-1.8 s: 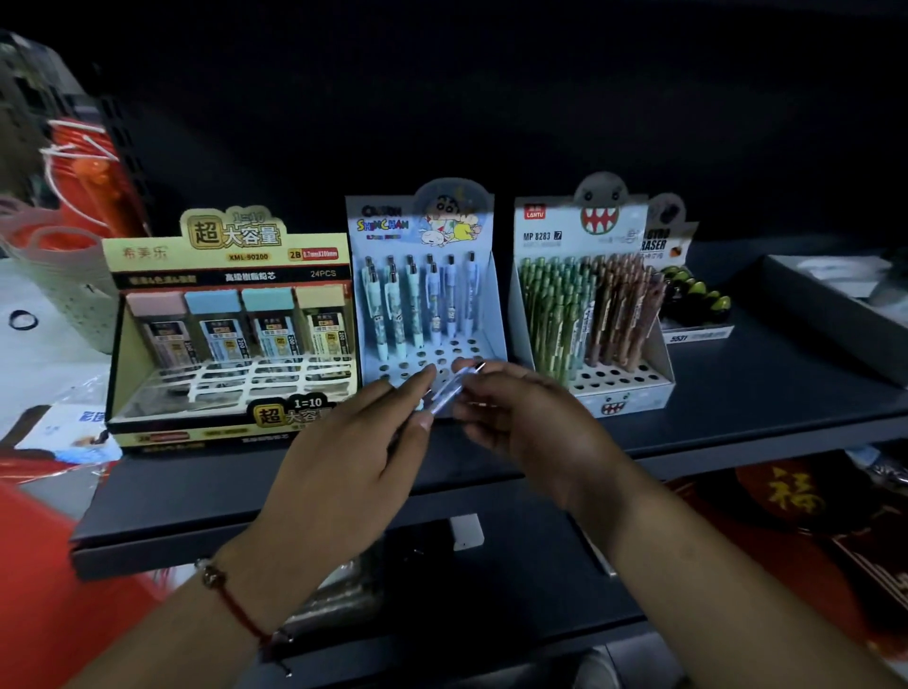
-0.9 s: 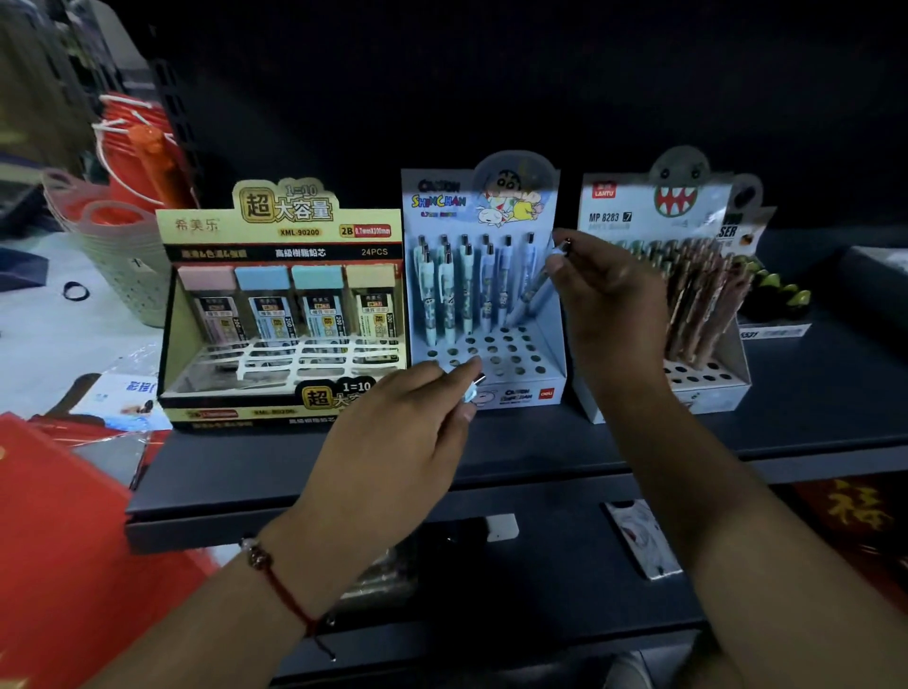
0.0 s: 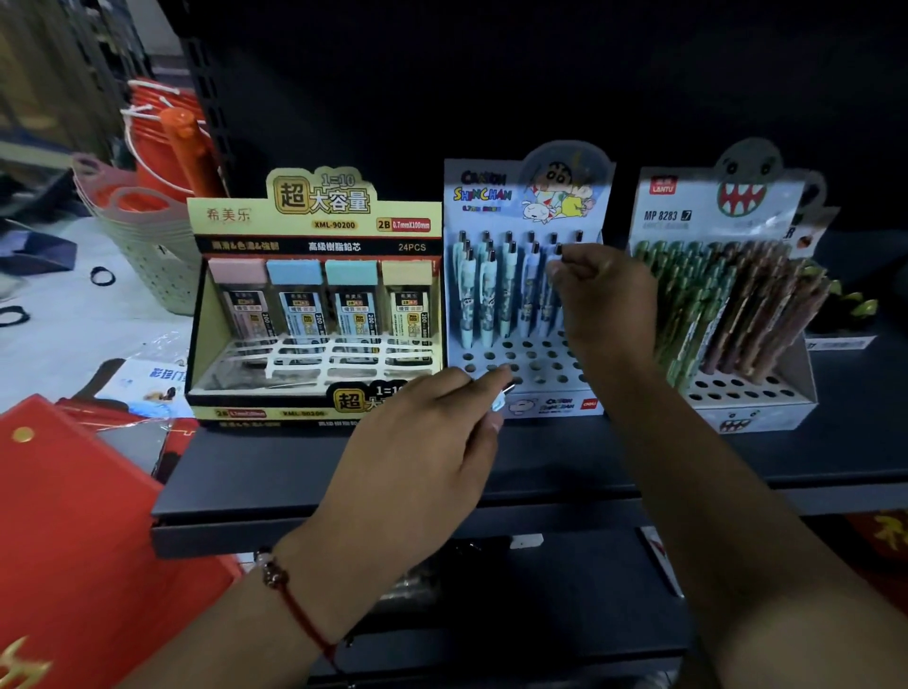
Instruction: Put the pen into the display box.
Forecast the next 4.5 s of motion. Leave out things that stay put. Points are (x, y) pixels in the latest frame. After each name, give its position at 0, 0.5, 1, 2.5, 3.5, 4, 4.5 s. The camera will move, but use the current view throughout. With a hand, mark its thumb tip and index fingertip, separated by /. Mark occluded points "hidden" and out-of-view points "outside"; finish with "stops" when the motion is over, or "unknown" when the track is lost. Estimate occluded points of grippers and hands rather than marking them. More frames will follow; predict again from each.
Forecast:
mint green pen: (498, 402) (457, 392) (479, 396) (533, 298) (500, 303) hidden hidden
left hand: (499, 409)/(510, 355) (476, 398)/(482, 328) (495, 402)/(503, 374) (496, 449)/(495, 383) (487, 435)/(487, 361) (672, 511)/(646, 398) unknown
right hand: (555, 258)/(566, 244) (519, 311)/(511, 294) (498, 382)/(485, 387) (552, 252)/(555, 242) (501, 310)/(514, 277) (695, 493)/(691, 423) unknown

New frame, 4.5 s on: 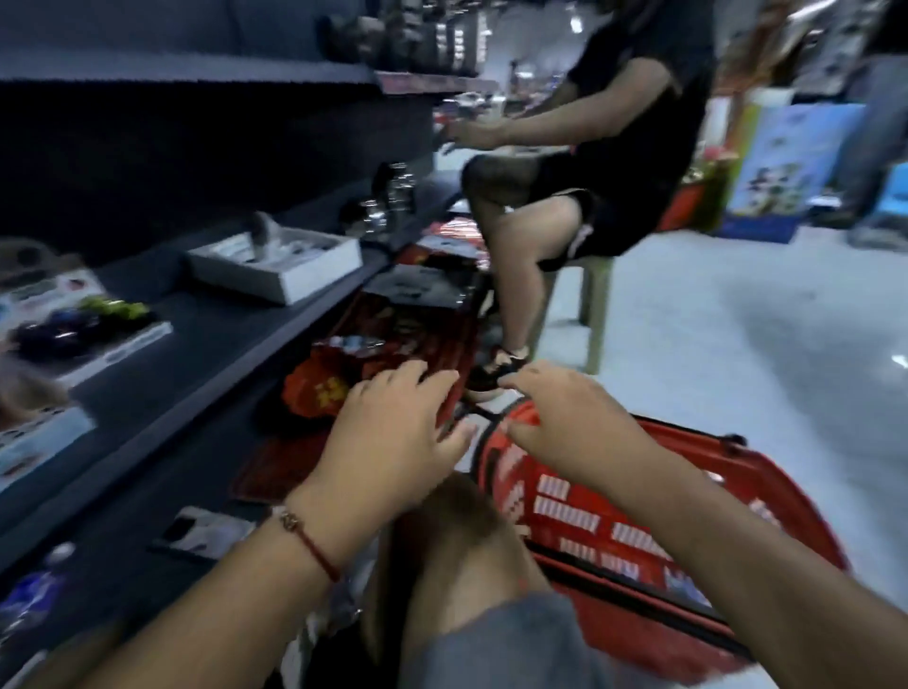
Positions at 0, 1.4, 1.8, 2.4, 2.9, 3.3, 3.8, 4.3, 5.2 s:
bunch of blue and mint pens: hidden (688, 533) (665, 527) (651, 490) (663, 408) (636, 384) (307, 484) outside outside
light blue pen: hidden hidden hidden hidden (692, 515) (674, 489) (394, 421) outside outside
left hand: (496, 424)/(469, 383) (660, 549)/(649, 525) (662, 550)/(650, 526) (656, 527)/(642, 525) (650, 450)/(656, 472) (644, 411)/(613, 433) (299, 448)/(322, 375) outside outside
right hand: (515, 423)/(512, 382) (691, 637)/(708, 639) (685, 621)/(691, 614) (639, 568)/(628, 575) (661, 496)/(634, 503) (670, 454)/(632, 466) (368, 412)/(344, 407) outside outside

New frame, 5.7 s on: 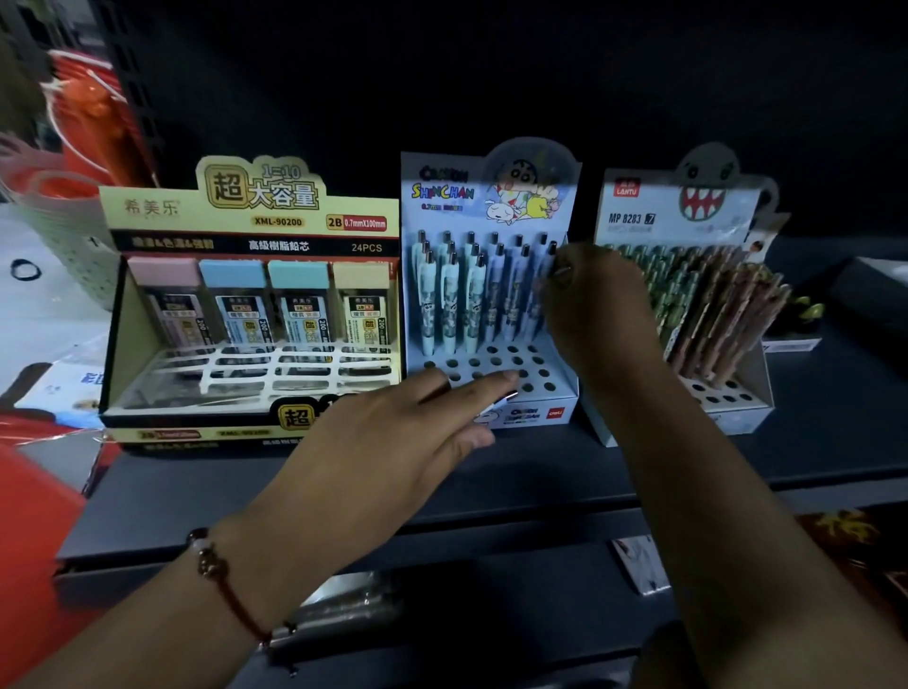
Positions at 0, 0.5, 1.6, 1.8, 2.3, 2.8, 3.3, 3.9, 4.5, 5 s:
bunch of blue and mint pens: (491, 408) (486, 408) (412, 389) (410, 397) (434, 434) (421, 418) (433, 406) (417, 408) hidden hidden
light blue pen: hidden hidden (480, 409) (516, 383) (557, 301) (524, 293) (497, 310) (492, 303) hidden hidden
mint green pen: hidden hidden hidden hidden hidden hidden hidden hidden (474, 430) (537, 358)
left hand: (486, 430)/(505, 370) (483, 425)/(500, 363) (447, 400)/(445, 323) (436, 407)/(439, 328) (463, 435)/(474, 352) (455, 414)/(468, 336) (449, 406)/(469, 325) (437, 406)/(451, 319) (470, 437)/(482, 352) (420, 457)/(453, 385)
right hand: (554, 272)/(551, 294) (529, 282)/(558, 230) (529, 357)/(511, 365) (564, 342)/(553, 356) (572, 289)/(572, 289) (541, 268)/(536, 257) (503, 293)/(509, 274) (485, 330)/(484, 319) (489, 397)/(493, 408) (574, 324)/(595, 336)

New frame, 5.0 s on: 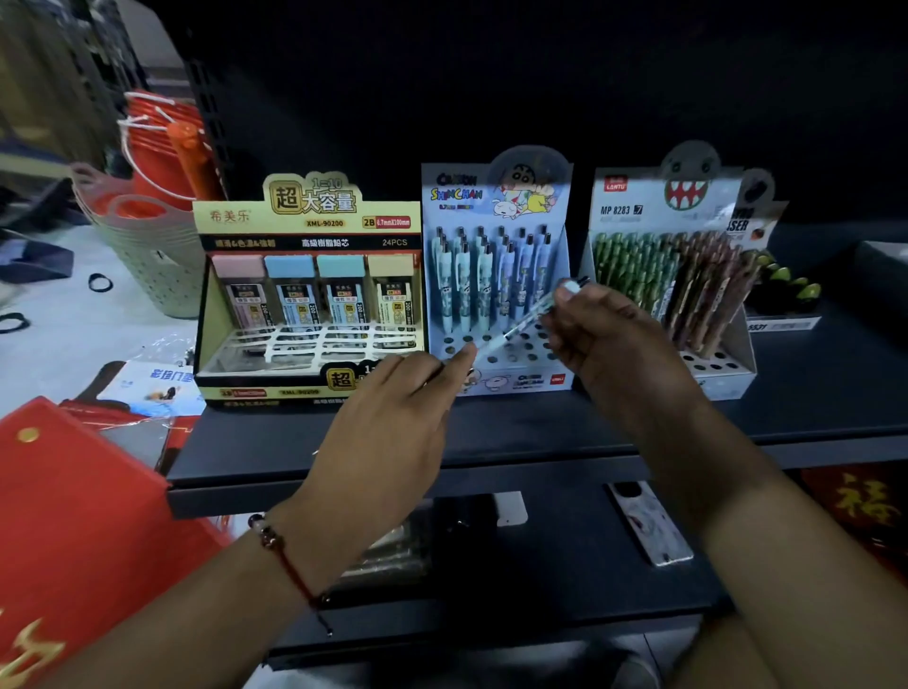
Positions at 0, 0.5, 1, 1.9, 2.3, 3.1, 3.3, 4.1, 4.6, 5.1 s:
mint green pen: (525, 321) (482, 299) (451, 300) (435, 289) (435, 289) hidden hidden hidden hidden hidden
mint green pen: hidden (301, 435) (290, 434) (407, 363) (439, 369) (505, 295) (484, 302) (456, 297) hidden hidden
left hand: (435, 403)/(460, 347) (402, 410)/(443, 355) (394, 403)/(431, 350) (405, 378)/(415, 333) (438, 376)/(451, 345) (466, 432)/(448, 351) (466, 429)/(448, 353) (449, 408)/(434, 329) (561, 479)/(548, 396) unknown
right hand: (557, 296)/(572, 303) (494, 282)/(500, 272) (454, 281)/(464, 264) (436, 336)/(417, 313) (459, 358)/(448, 353) (516, 275)/(533, 267) (488, 279)/(504, 270) (453, 292)/(461, 278) (591, 466)/(588, 413) outside

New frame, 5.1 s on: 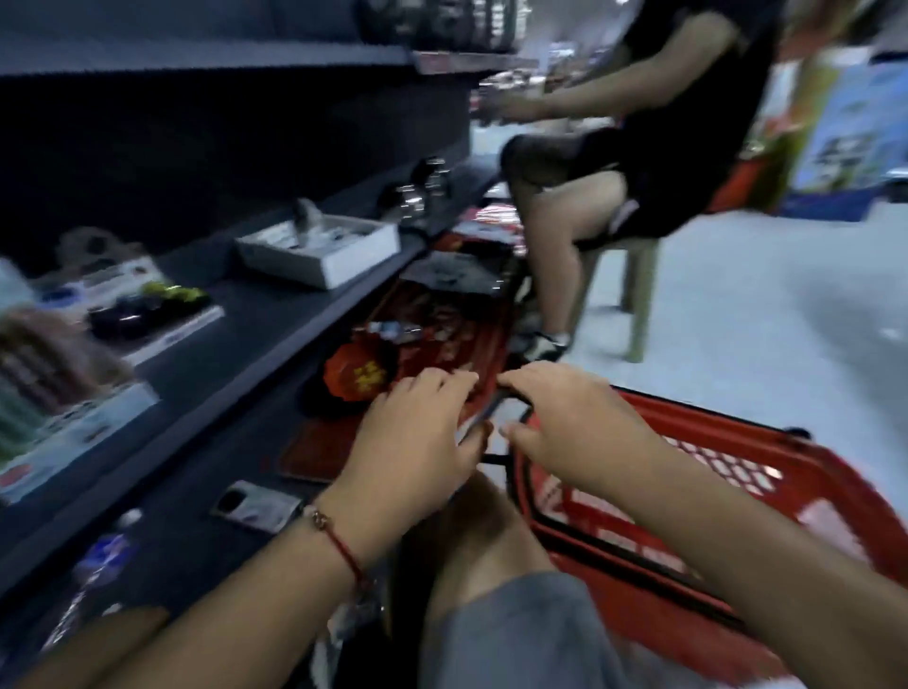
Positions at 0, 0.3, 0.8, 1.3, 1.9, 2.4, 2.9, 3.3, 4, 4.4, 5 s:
bunch of blue and mint pens: hidden (812, 597) (812, 597) (775, 589) (723, 562) (720, 444) (687, 402) (624, 344) outside outside outside
mint green pen: hidden hidden hidden hidden hidden hidden (733, 465) (666, 413) (148, 363) outside outside
left hand: (510, 428)/(495, 383) (730, 478)/(709, 418) (730, 546)/(714, 511) (714, 544)/(705, 517) (702, 550)/(685, 539) (742, 483)/(728, 502) (681, 406)/(681, 433) (616, 397)/(633, 342) (60, 492)/(46, 404) outside outside
right hand: (522, 429)/(515, 385) (802, 498)/(799, 445) (780, 609)/(792, 627) (766, 646)/(797, 645) (706, 595)/(707, 605) (692, 497)/(671, 487) (729, 479)/(707, 465) (654, 407)/(637, 411) (117, 357)/(132, 337) outside outside

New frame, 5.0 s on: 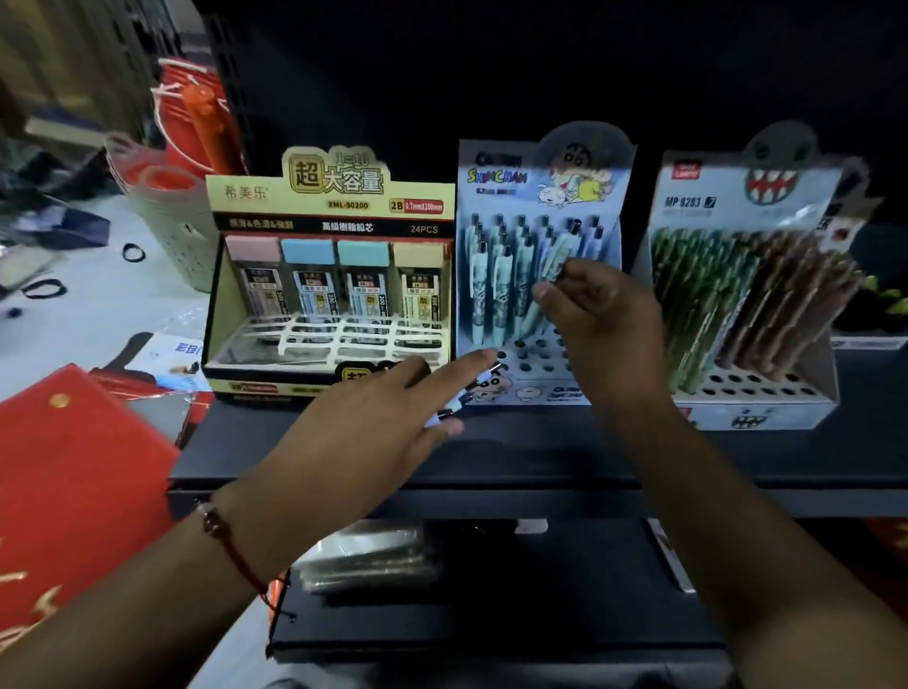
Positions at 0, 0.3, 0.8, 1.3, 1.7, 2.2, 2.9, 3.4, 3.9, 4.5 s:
bunch of blue and mint pens: (461, 398) (471, 394) (480, 396) (526, 418) (539, 426) (530, 418) (519, 397) (510, 395) (521, 395) (569, 426)
mint green pen: (548, 284) (526, 295) (522, 292) hidden hidden hidden hidden hidden hidden hidden
light blue pen: hidden hidden hidden (555, 416) (655, 374) (648, 290) (577, 296) (568, 293) (569, 285) (569, 285)
left hand: (467, 413)/(492, 326) (473, 414)/(492, 324) (492, 419)/(502, 314) (557, 441)/(560, 336) (588, 435)/(602, 327) (558, 434)/(586, 355) (541, 409)/(569, 325) (531, 409)/(556, 323) (547, 413)/(561, 320) (606, 449)/(620, 351)
right hand: (539, 282)/(548, 284) (520, 308)/(529, 292) (529, 309)/(535, 297) (577, 388)/(570, 400) (727, 320)/(723, 332) (683, 265)/(662, 286) (588, 264)/(595, 298) (576, 285)/(568, 306) (547, 382)/(530, 387) (605, 409)/(588, 412)

